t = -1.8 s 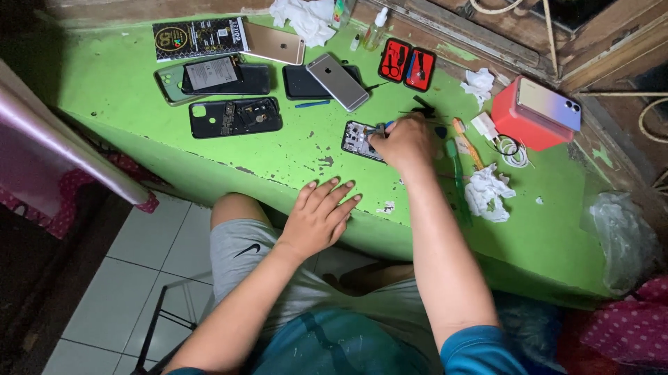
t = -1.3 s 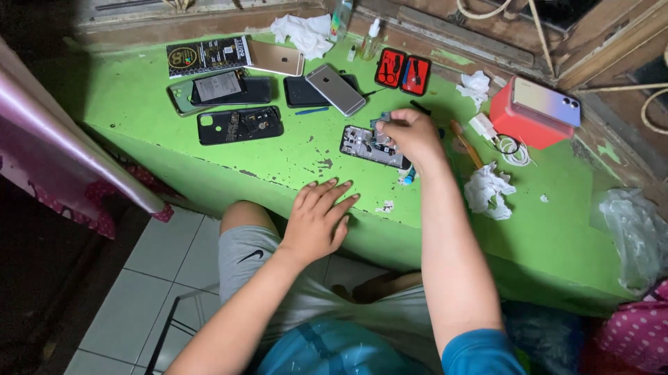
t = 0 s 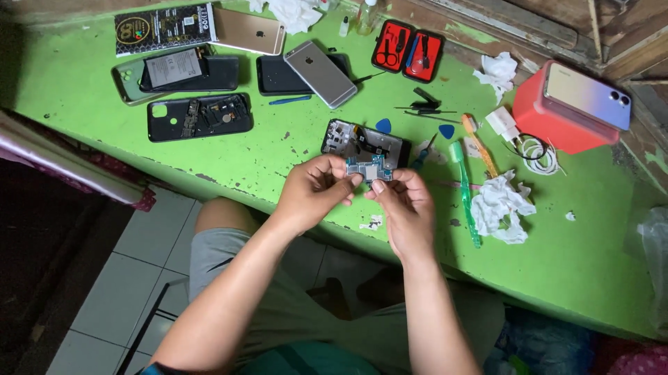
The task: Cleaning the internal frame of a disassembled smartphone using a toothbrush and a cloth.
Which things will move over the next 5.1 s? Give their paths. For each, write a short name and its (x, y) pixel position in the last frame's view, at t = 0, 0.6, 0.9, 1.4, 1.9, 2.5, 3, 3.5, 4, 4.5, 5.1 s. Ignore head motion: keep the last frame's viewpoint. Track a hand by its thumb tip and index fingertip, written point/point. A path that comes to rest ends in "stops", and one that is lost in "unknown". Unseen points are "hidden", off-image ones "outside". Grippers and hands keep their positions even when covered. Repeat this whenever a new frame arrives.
small blue phone circuit board: (368, 171) (362, 172) (360, 173) (362, 191) (363, 198) (365, 192) (359, 187) (357, 185) (350, 191) stops
left hand: (355, 183)/(354, 174) (345, 187)/(349, 175) (349, 183)/(349, 174) (348, 190)/(350, 180) (348, 190)/(351, 188) (352, 194)/(351, 187) (354, 200)/(349, 199) (351, 196)/(349, 191) (352, 203)/(352, 200) (351, 202)/(349, 202) (350, 202)/(346, 202)
right hand: (379, 186)/(388, 175) (377, 187)/(381, 177) (377, 188)/(379, 179) (378, 196)/(381, 179) (382, 200)/(381, 182) (374, 200)/(380, 188) (371, 199)/(379, 195) (372, 198)/(376, 191) (366, 201)/(372, 195) stops

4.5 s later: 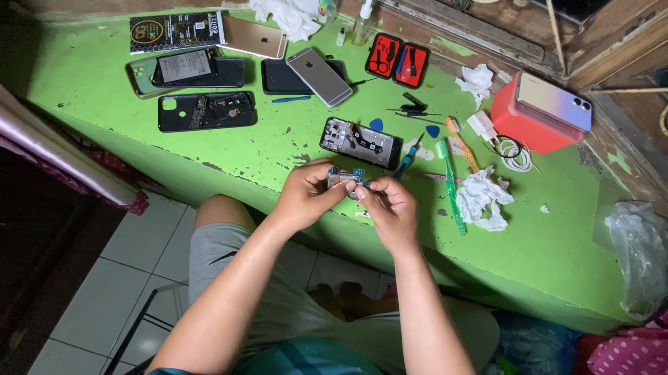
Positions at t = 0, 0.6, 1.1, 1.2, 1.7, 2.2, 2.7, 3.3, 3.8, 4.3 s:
small blue phone circuit board: (348, 180) (346, 179) (346, 179) (346, 180) (347, 180) (347, 180) (348, 179) (355, 166) stops
left hand: (350, 188)/(348, 187) (350, 188)/(346, 188) (349, 188)/(344, 189) (349, 188)/(344, 189) (348, 187)/(345, 188) (351, 187)/(346, 188) (350, 185)/(344, 188) (360, 170)/(359, 169) (365, 169)/(364, 169) (362, 173)/(360, 174)
right hand: (361, 193)/(368, 190) (360, 192)/(368, 190) (359, 193)/(368, 191) (360, 193)/(368, 191) (360, 193)/(368, 190) (359, 193)/(366, 190) (383, 178)/(371, 176) (394, 141)/(388, 137) (386, 152)/(384, 144) (388, 151)/(387, 146)

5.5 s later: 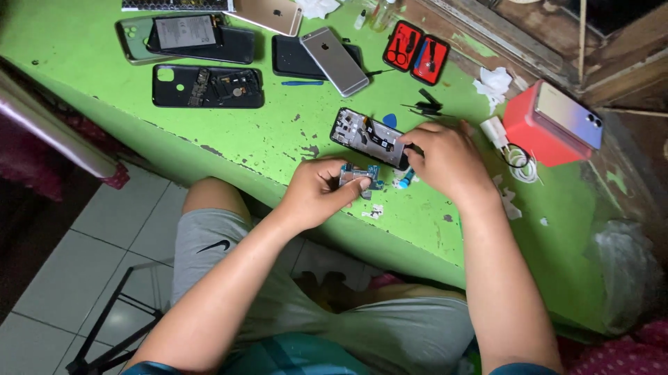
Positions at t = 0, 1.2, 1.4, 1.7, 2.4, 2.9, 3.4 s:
small blue phone circuit board: (360, 177) (359, 177) (358, 176) (357, 176) (354, 181) (353, 180) (349, 163)
black phone ribbon cable: (376, 136) (376, 136) (376, 136) (376, 136) hidden hidden (381, 118)
left hand: (358, 184)/(356, 189) (358, 182)/(361, 181) (358, 181)/(360, 181) (358, 182)/(360, 181) (357, 187)/(355, 187) (356, 188)/(351, 188) (356, 167)/(350, 167)
right hand: (408, 152)/(404, 142) (395, 155)/(385, 142) (399, 152)/(389, 142) (395, 153)/(383, 141) (354, 130)/(350, 123) (350, 126)/(350, 128) (363, 119)/(357, 115)

